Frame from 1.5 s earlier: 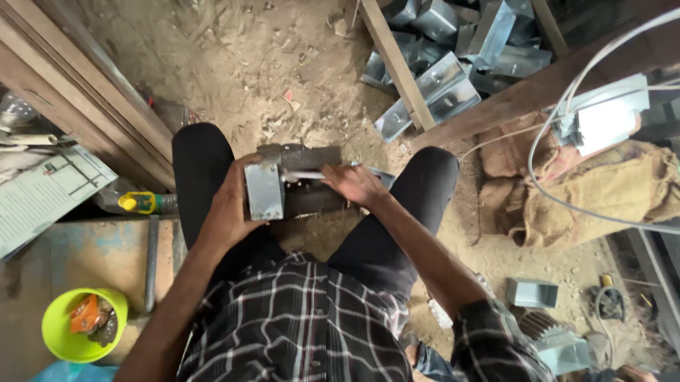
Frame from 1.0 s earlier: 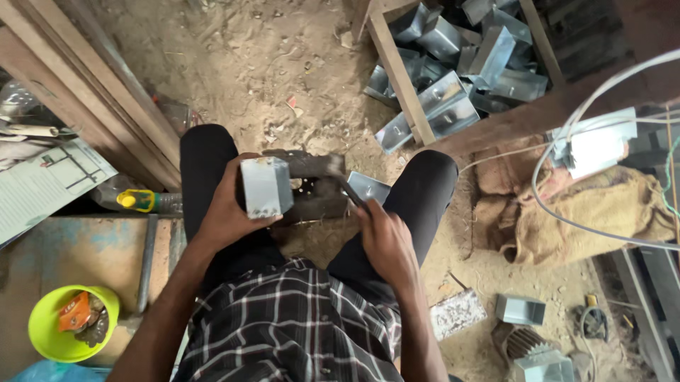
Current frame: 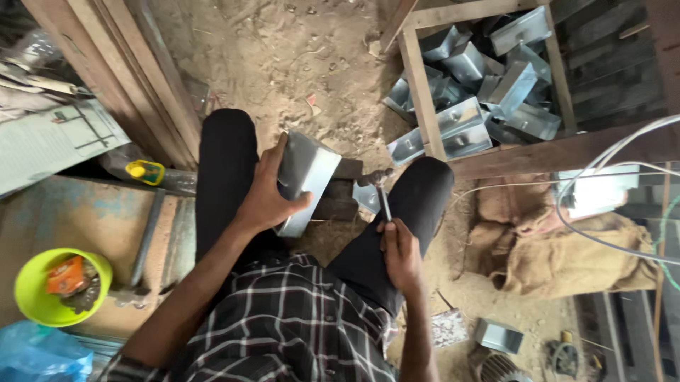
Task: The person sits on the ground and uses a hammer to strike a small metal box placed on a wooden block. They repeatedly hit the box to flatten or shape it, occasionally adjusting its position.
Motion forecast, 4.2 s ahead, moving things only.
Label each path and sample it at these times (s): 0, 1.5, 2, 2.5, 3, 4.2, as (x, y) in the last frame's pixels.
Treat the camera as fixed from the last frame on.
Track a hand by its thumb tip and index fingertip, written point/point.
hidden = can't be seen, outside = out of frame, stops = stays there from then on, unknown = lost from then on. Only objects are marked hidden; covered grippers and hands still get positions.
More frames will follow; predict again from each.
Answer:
ball-peen hammer: (384, 202) (323, 197) (330, 207) (316, 191) (317, 190) (306, 195)
small sheet-metal box: (305, 183) (298, 183) (296, 191) stops
left hand: (310, 197)/(283, 137) (297, 224)/(276, 171) (260, 200)/(306, 163) stops
right hand: (390, 221)/(381, 230) (331, 226)/(332, 203) (346, 238)/(335, 209) (336, 223)/(324, 197) (333, 221)/(320, 197) (327, 231)/(310, 202)

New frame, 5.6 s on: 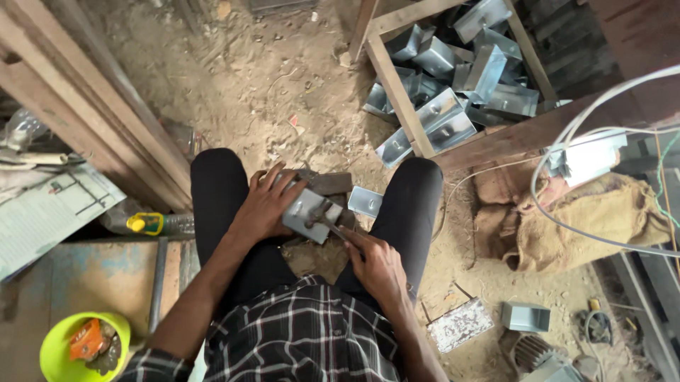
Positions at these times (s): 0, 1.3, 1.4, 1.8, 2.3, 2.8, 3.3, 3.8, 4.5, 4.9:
ball-peen hammer: (331, 225) (336, 221) (335, 221) (332, 220) (350, 214) (403, 224) (427, 220) (445, 212) (414, 190) (411, 175)
small sheet-metal box: (306, 212) (316, 208) (316, 208) (313, 207) (308, 214) (324, 157) (513, 83) hidden hidden hidden
left hand: (289, 232)/(304, 182) (294, 233)/(308, 180) (294, 233)/(308, 180) (293, 232)/(306, 180) (286, 229)/(304, 179) (328, 162)/(310, 159) (410, 131)/(397, 118) (374, 172)/(367, 153) (369, 158)/(362, 140) (368, 157)/(361, 138)
right hand: (347, 243)/(343, 227) (350, 239)/(348, 223) (349, 239)/(347, 224) (348, 239)/(345, 222) (364, 233)/(362, 218) (408, 249)/(408, 236) (430, 249)/(421, 236) (435, 219)/(442, 220) (400, 181)/(402, 168) (400, 168)/(400, 165)

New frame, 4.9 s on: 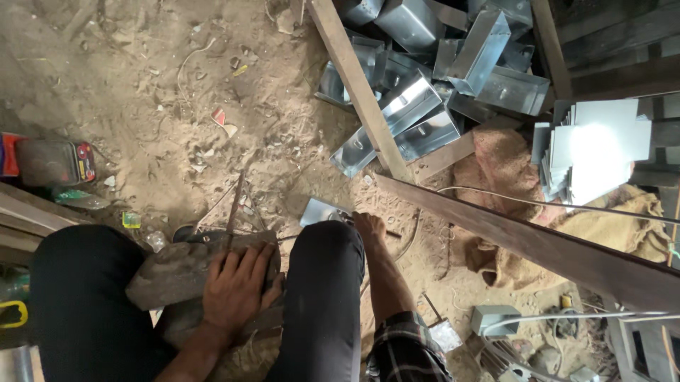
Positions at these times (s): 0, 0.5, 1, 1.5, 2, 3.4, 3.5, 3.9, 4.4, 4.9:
ball-peen hammer: (367, 225) (384, 266) (375, 284) (369, 245) (376, 267) outside outside outside outside outside
small sheet-metal box: (322, 214) (322, 214) (349, 218) (336, 211) (345, 215) (232, 269) (216, 265) (239, 248) (240, 251) (252, 265)
left hand: (281, 275)/(269, 242) (278, 296)/(266, 264) (282, 305)/(271, 275) (286, 278)/(275, 248) (283, 284)/(271, 253) outside outside outside outside outside
right hand: (352, 217)/(353, 209) (383, 266)/(378, 254) (363, 267)/(376, 254) (356, 221)/(366, 209) (367, 247)/(364, 236) outside outside outside outside outside

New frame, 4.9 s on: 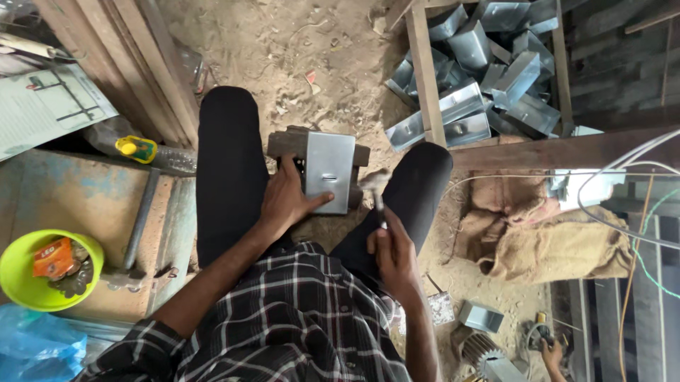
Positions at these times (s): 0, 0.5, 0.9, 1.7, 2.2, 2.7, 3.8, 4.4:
ball-peen hammer: (379, 206) (368, 185) (362, 181) (349, 191) (348, 188) (358, 182) (357, 181) (337, 184)
left hand: (332, 199)/(292, 154) (330, 221)/(318, 146) stops
right hand: (381, 230)/(382, 206) (378, 230)/(373, 190) (372, 225)/(369, 188) (358, 224)/(353, 189) (363, 225)/(357, 190) (369, 221)/(365, 187) (368, 220)/(361, 183) (356, 220)/(344, 186)

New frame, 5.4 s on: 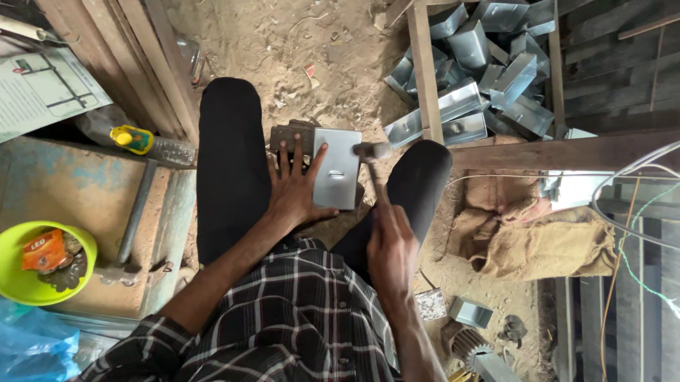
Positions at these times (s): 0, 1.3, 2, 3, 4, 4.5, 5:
ball-peen hammer: (375, 175) (436, 209) (386, 204) (361, 181) (360, 192) (360, 184) (360, 179)
small sheet-metal box: (336, 170) (349, 177) (331, 171) stops
left hand: (337, 218)/(324, 145) (321, 166)/(377, 166) (341, 182)/(297, 154) (340, 193)/(303, 166) stops
right hand: (384, 220)/(384, 184) (423, 227)/(415, 222) (389, 225)/(390, 208) (363, 210)/(365, 171) (366, 222)/(362, 180) (372, 221)/(368, 180) (371, 205)/(373, 204)

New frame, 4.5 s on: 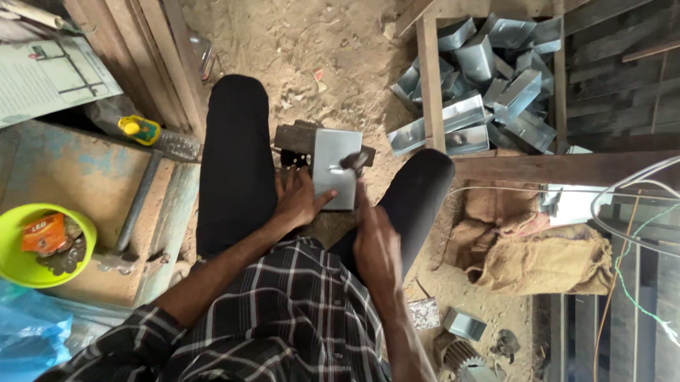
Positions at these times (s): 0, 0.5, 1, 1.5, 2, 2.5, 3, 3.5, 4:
ball-peen hammer: (360, 184) (361, 179) (386, 173) (390, 186) (352, 185) (368, 177) (373, 182) (370, 187) (426, 207)
small sheet-metal box: (336, 170) (336, 169) (336, 170) (336, 170) (339, 171) (338, 170) (338, 171) (337, 171) (350, 169)
left hand: (339, 191)/(303, 163) (339, 191)/(304, 166) (338, 190)/(301, 163) (339, 191)/(302, 167) (341, 192)/(304, 165) (340, 187)/(304, 164) (341, 191)/(305, 165) (344, 192)/(306, 164) (356, 176)/(327, 152)
right hand: (369, 221)/(367, 181) (369, 205)/(371, 204) (381, 209)/(387, 206) (373, 206)/(379, 204) (364, 203)/(372, 206) (368, 204)/(374, 204) (367, 207)/(384, 197) (371, 215)/(375, 215) (415, 225)/(404, 230)

